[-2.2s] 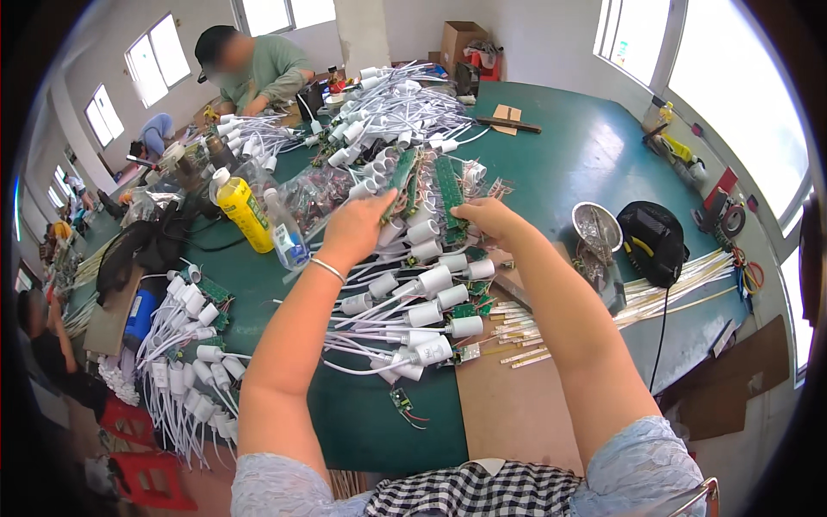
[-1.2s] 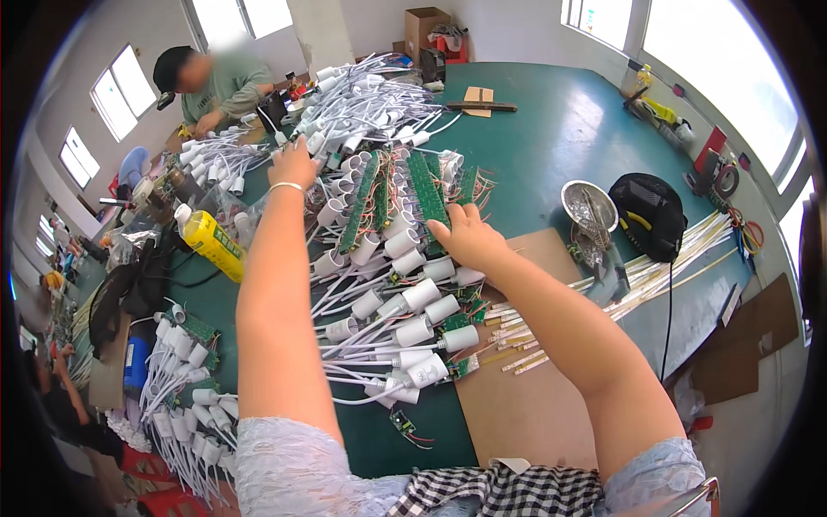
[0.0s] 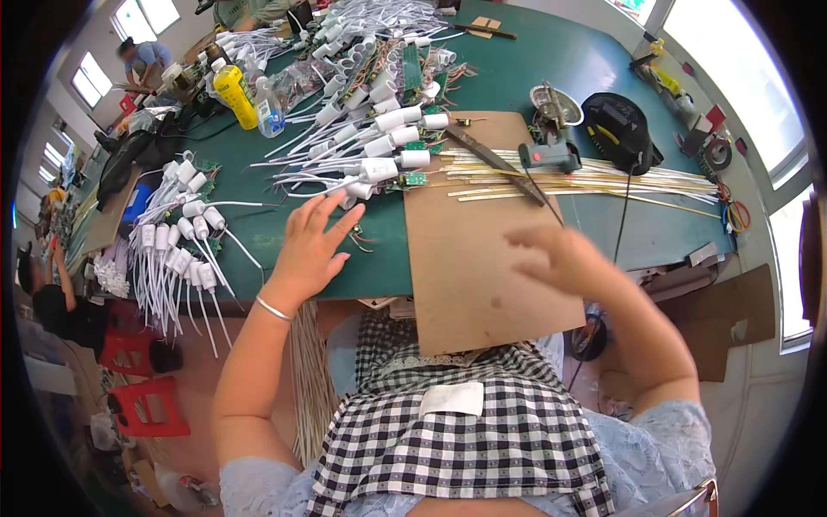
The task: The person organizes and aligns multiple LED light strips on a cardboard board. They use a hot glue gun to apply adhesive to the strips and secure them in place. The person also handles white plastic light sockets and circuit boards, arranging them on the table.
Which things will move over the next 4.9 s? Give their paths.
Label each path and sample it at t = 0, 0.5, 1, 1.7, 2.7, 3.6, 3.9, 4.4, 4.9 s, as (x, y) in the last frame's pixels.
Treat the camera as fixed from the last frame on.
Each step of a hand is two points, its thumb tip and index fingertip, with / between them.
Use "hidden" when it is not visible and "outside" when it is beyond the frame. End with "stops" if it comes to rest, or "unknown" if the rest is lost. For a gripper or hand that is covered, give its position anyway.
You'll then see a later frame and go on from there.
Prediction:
green soldering gun: (561, 153) (561, 153) (561, 153) (614, 137) (688, 207) (690, 225) (705, 248) (723, 268) (715, 258)
flat metal file: (494, 162) (494, 162) (494, 162) (470, 153) (525, 102) (494, 107) stops
bundle of LED strips: (575, 181) (575, 181) (575, 181) (575, 181) (575, 181) (587, 180) (602, 185) (600, 187) (609, 211)
left hand: (341, 254)/(360, 208) (439, 318)/(453, 271) (483, 220)/(490, 205) (520, 204)/(536, 197) (533, 158)/(533, 152) (522, 205)/(524, 158) (516, 188)/(519, 174) (521, 188)/(533, 170) (529, 229)/(548, 206)
right hand: (517, 268)/(509, 237) (538, 335)/(532, 308) (561, 166)/(558, 161) (589, 138)/(578, 142) (662, 236)/(661, 225) (662, 257)/(663, 245) (677, 273)/(677, 261) (692, 289)/(694, 276) (683, 283)/(685, 272)

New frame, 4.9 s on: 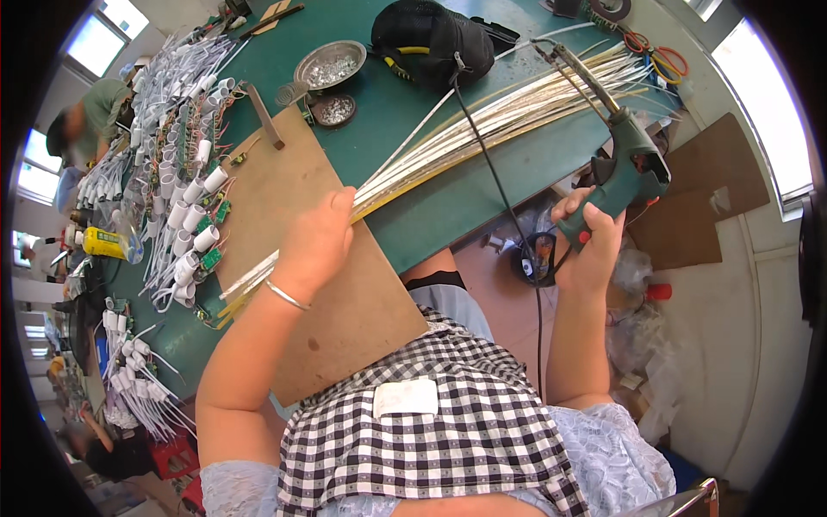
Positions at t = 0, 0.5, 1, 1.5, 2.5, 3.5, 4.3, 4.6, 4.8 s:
green soldering gun: (634, 156) (622, 133) (585, 81) (427, 27) (356, 101) stops
bundle of LED strips: (439, 153) (436, 171) (444, 173) (423, 191) (406, 205) (404, 213) (413, 210) (383, 222) (382, 216)
left hand: (341, 233)/(349, 196) (344, 248)/(345, 203) (357, 266)/(347, 211) (367, 287)/(342, 219) (230, 279)/(253, 242) (264, 319)/(254, 292) (274, 292)/(273, 265) (285, 355)/(266, 323) (289, 353)/(272, 323)
right hand: (589, 211)/(593, 188) (579, 180)/(588, 158) (545, 107)/(562, 93) (436, 44)/(434, 63) (346, 281)/(321, 227) (397, 276)/(378, 252) (373, 283)/(371, 277) (368, 268)/(363, 263) (364, 261)/(362, 256)

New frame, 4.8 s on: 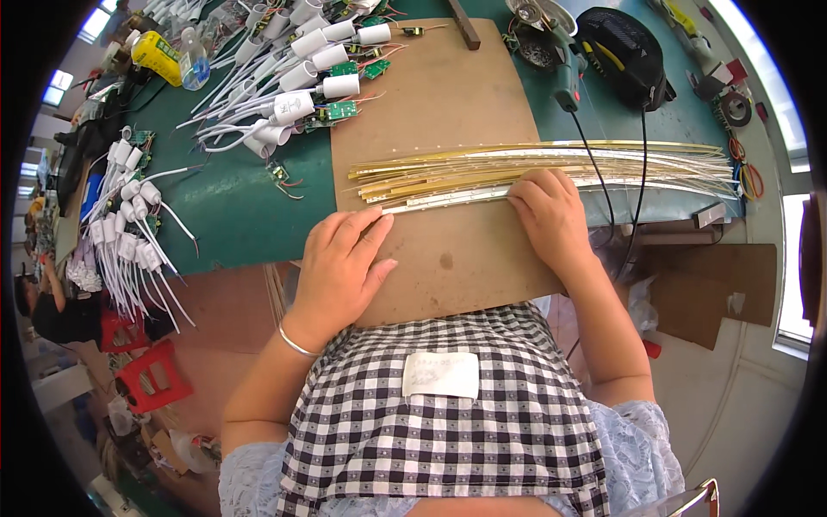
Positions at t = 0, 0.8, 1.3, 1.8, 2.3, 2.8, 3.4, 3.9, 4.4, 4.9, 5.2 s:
bundle of LED strips: (536, 168) (577, 172) (558, 173) (545, 165) (564, 164) (552, 177) (564, 174) (565, 174) (574, 161) stops
left hand: (386, 263)/(388, 220) (389, 279)/(389, 242) (411, 299)/(406, 238) (402, 237)/(404, 217) (417, 220)/(414, 221) (371, 227)/(370, 224) (404, 268)/(410, 234) (405, 285)/(412, 250) (406, 283)/(414, 251) (393, 278)/(401, 245) (390, 267)/(390, 214)
right hand: (515, 200)/(516, 195) (510, 233)/(509, 210) (523, 239)/(524, 217) (514, 202)/(512, 194) (519, 208)/(521, 200) (545, 223)/(542, 210) (525, 240)/(531, 203) (537, 207)/(533, 190) (545, 198)/(539, 188) (529, 208)/(531, 200) (527, 196)/(523, 186)

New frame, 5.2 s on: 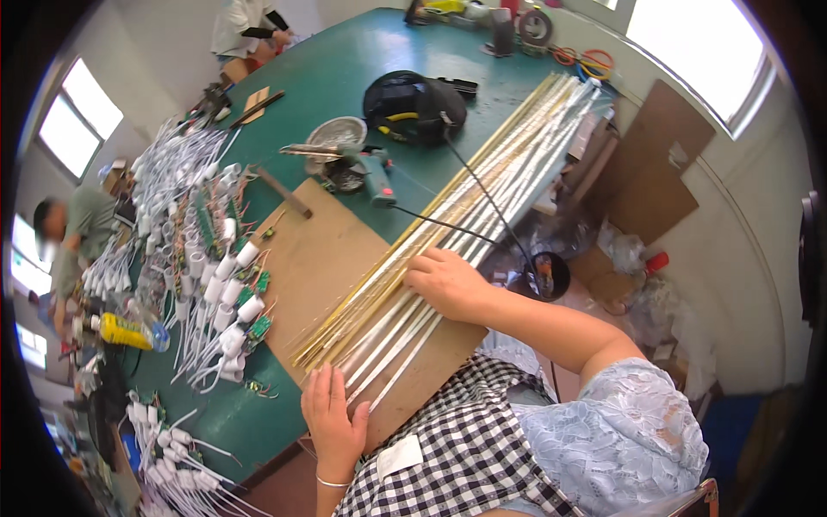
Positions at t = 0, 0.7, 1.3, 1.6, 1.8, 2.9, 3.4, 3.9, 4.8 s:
bundle of LED strips: (433, 239) (408, 272) (430, 258) (437, 255) (432, 253) (393, 305) (400, 284) (406, 277) (411, 276)
left hand: (365, 404)/(337, 372) (340, 411)/(333, 398) (336, 380)/(330, 376) (339, 386)/(337, 384) (345, 383)/(340, 379) (328, 414)/(314, 370) (315, 382)/(315, 384) (346, 370)/(342, 369) (338, 368)/(332, 364)
right hand: (419, 289)/(412, 284) (441, 289)/(434, 284) (483, 256)/(479, 250) (444, 302)/(432, 285) (422, 347)/(395, 308) (425, 381)/(393, 334) (412, 341)/(382, 314) (408, 307)/(393, 305) (402, 298)/(390, 297)

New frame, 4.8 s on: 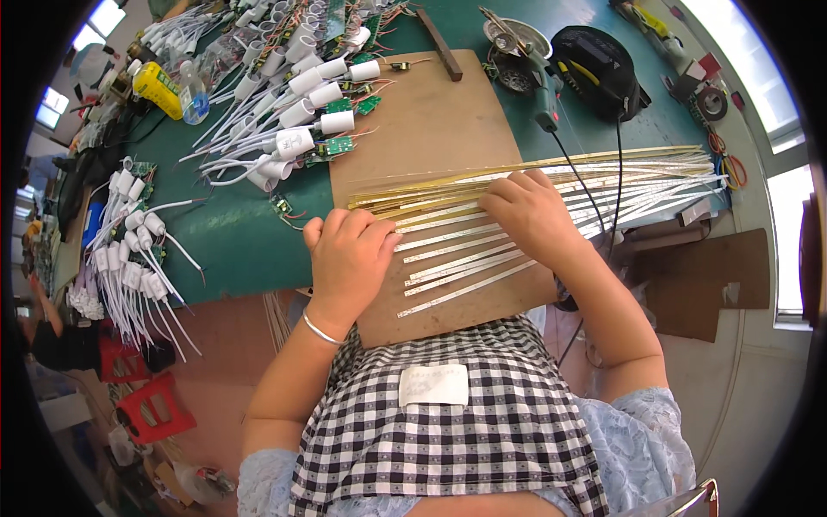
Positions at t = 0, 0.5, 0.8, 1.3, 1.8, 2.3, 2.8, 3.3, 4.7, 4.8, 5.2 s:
bundle of LED strips: (530, 200) (553, 195) (560, 191) (542, 199) (531, 199) (526, 203) (528, 199) (524, 198) (515, 219) stops
left hand: (392, 238)/(390, 230) (402, 233)/(401, 226) (399, 252)/(394, 227) (430, 287)/(403, 233) (431, 313)/(416, 246) (420, 312)/(386, 246) unknown
right hand: (500, 213)/(490, 204) (495, 217)/(490, 203) (490, 215)/(485, 208) (496, 204)/(499, 197) (491, 264)/(491, 219) (464, 274)/(471, 213) (504, 228)/(505, 221) (489, 239)/(488, 200) (438, 320)/(442, 249) (434, 320)/(442, 249) (437, 302)/(444, 238)

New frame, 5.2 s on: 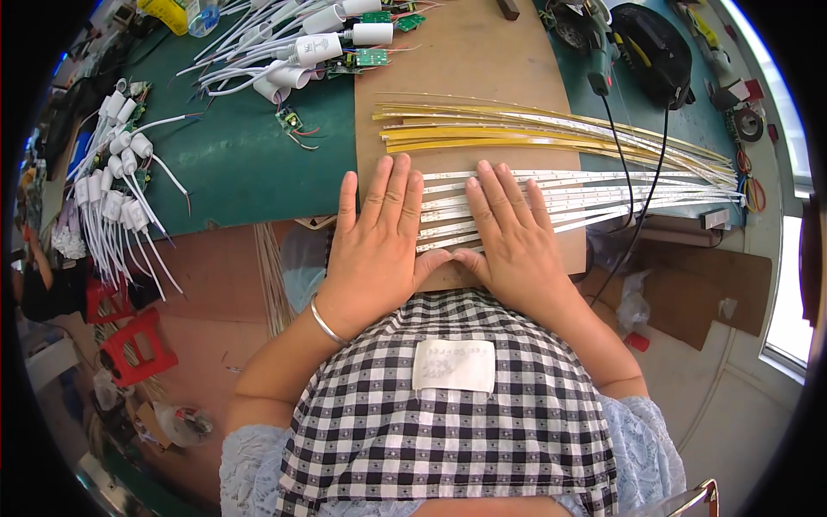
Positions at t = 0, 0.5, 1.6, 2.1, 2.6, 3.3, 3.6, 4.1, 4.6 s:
bundle of LED strips: (562, 177) (560, 176) (559, 176) (557, 176) (566, 178) (578, 171) (572, 170) stops
left hand: (448, 257)/(410, 172) (392, 317)/(400, 270) (432, 275)/(418, 190) (416, 285)/(389, 204) (440, 311)/(431, 223) (471, 281)/(466, 192) stops
right hand: (457, 251)/(476, 180) (463, 244)/(472, 182) (454, 260)/(470, 188) (439, 266)/(455, 192) (446, 267)/(459, 199) (527, 152)/(527, 133) (538, 156)/(536, 144) (537, 142)/(535, 137) (538, 147)/(538, 148)

